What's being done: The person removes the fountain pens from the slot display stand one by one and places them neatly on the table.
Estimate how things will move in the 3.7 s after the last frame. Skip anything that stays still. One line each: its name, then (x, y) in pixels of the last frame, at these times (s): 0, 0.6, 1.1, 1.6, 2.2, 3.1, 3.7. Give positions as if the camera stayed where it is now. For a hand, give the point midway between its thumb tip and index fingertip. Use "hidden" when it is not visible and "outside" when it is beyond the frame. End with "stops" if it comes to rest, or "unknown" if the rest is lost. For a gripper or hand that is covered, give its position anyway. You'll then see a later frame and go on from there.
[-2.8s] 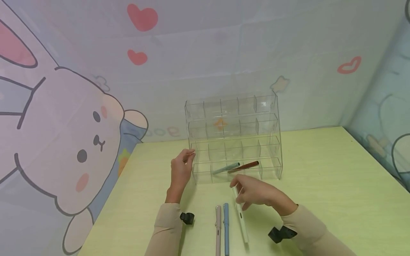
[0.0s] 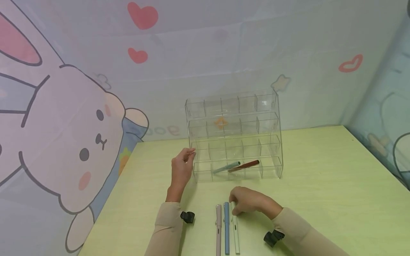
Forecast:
right hand: (229, 203) (226, 203) (228, 204) (228, 204) (230, 195) (242, 165) (248, 151)

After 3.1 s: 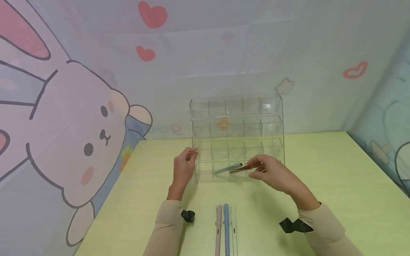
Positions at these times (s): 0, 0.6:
right hand: (244, 167) (250, 153)

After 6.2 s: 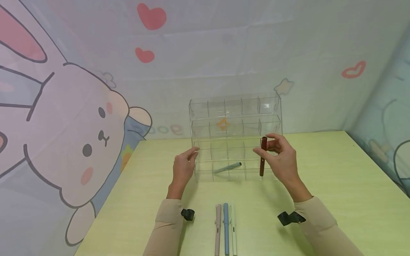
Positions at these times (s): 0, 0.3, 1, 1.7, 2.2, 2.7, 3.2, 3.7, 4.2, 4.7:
dark red fountain pen: (263, 156) (262, 156) (261, 159) (261, 155) (259, 160) (257, 171) (257, 178) (255, 187) (251, 199) (243, 213)
right hand: (255, 141) (256, 140) (252, 142) (253, 140) (251, 144) (249, 154) (248, 161) (245, 169) (241, 182) (234, 195)

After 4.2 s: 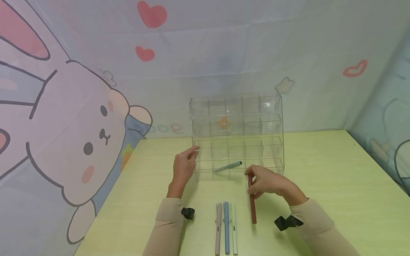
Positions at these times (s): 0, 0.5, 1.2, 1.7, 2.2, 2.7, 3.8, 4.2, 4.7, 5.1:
dark red fountain pen: (252, 198) (243, 212) (241, 220) (243, 224) stops
right hand: (242, 181) (234, 194) (236, 204) (236, 206) (236, 208) (236, 210) (236, 185) (240, 173) (242, 163) (242, 160)

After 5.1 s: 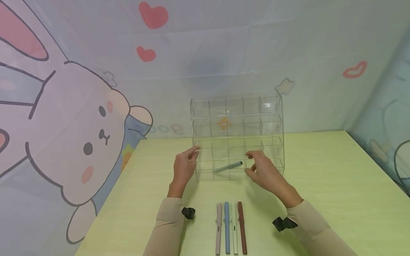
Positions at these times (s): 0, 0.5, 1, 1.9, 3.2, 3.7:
teal fountain pen: (229, 166) (229, 166) (229, 166) (229, 165) (231, 158) (235, 152)
right hand: (242, 160) (237, 159) (233, 160) (228, 162) (231, 150) (236, 144)

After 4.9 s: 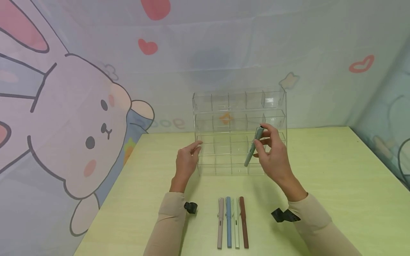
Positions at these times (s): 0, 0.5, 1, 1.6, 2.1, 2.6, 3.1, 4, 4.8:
teal fountain pen: (254, 146) (256, 152) (257, 164) (256, 177) (255, 194) (254, 203) (253, 210) (252, 213) (251, 214)
right hand: (252, 133) (255, 135) (254, 143) (248, 157) (246, 173) (245, 182) (244, 189) (243, 193) (244, 194)

